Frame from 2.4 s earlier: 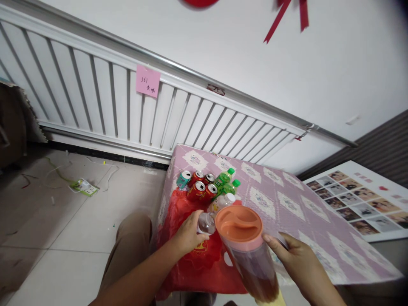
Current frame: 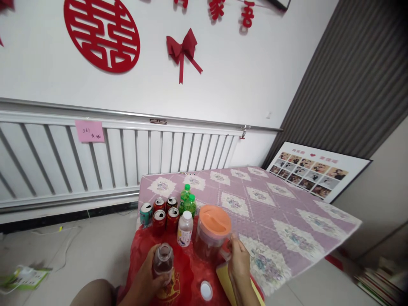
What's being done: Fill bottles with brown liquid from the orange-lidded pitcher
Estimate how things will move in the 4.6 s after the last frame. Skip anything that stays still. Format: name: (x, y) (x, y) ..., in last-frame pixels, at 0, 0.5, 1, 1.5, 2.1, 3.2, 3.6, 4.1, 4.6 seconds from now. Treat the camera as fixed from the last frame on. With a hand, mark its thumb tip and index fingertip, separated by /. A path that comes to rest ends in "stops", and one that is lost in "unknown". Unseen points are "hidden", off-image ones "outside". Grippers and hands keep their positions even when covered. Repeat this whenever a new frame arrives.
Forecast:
small clear plastic bottle: (163, 263) (162, 264) (163, 262) (165, 261) (168, 256) stops
white bottle cap: (206, 291) (206, 291) (203, 288) (191, 267) (174, 239) (167, 245) (167, 245) (163, 247) (166, 244)
right hand: (231, 235)/(229, 246) (236, 256)/(237, 250) (204, 299)/(204, 270) (201, 272)/(204, 263) (167, 242)/(174, 238) (162, 253)/(161, 237) (165, 254)/(158, 239) (168, 255)/(156, 253) (161, 253)/(166, 247)

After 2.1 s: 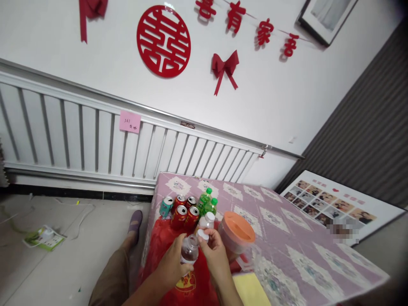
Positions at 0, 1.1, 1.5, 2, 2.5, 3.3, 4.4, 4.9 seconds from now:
white bottle cap: (203, 235) (194, 240) stops
right hand: (200, 236)/(204, 235) (192, 245)/(190, 231) (195, 247)/(188, 232) (199, 248)/(188, 243) (189, 245)/(194, 241) (192, 248)/(192, 237) (191, 246)/(192, 229) (190, 246)/(191, 233)

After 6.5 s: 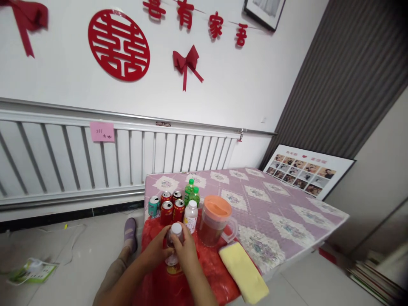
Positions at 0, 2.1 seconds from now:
folded yellow cloth: (244, 272) (172, 227)
right hand: (174, 236)/(175, 222) (182, 243)/(167, 227)

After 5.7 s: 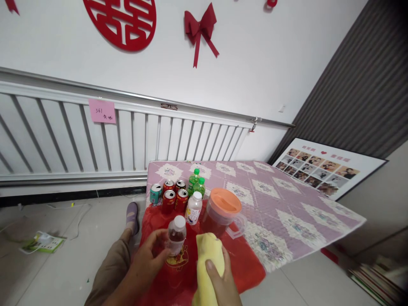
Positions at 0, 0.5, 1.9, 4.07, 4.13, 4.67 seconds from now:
folded yellow cloth: (209, 268) (184, 260) (209, 249) (186, 248) (189, 250) (204, 260)
left hand: (170, 248)/(171, 235) (181, 241)/(179, 217) (181, 243)/(174, 218) unknown
right hand: (210, 256)/(217, 242) (185, 249)/(190, 225) (207, 233)/(212, 217) (184, 237)/(186, 213) (185, 238)/(187, 216) (200, 246)/(205, 226)

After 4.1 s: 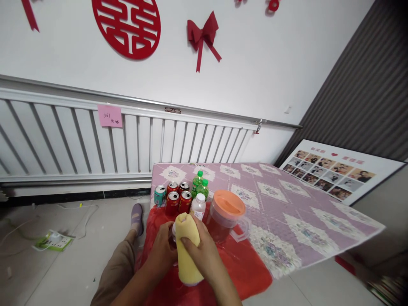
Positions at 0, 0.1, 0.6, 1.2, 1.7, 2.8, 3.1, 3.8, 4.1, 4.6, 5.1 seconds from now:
folded yellow cloth: (189, 249) (192, 252) (208, 262) (194, 267) (199, 253) (193, 265) (203, 272) (195, 241) (198, 250) (199, 271) (194, 272)
right hand: (187, 238)/(189, 214) (188, 240)/(190, 217) (203, 248)/(208, 228) (192, 254)/(196, 231) (198, 238)/(206, 224) (192, 249)/(197, 231) (203, 257)/(208, 240) (190, 228)/(191, 210) (194, 234)/(193, 225) (198, 256)/(202, 238) (196, 257)/(198, 236)

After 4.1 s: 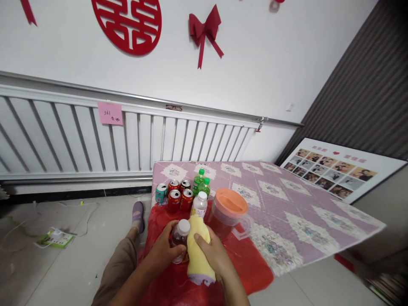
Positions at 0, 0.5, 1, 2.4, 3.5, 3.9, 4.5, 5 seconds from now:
folded yellow cloth: (200, 248) (202, 269) (197, 269) stops
right hand: (196, 232)/(195, 223) (201, 254)/(204, 236) (198, 255)/(200, 234) (198, 257)/(201, 236) (198, 260)/(200, 237) stops

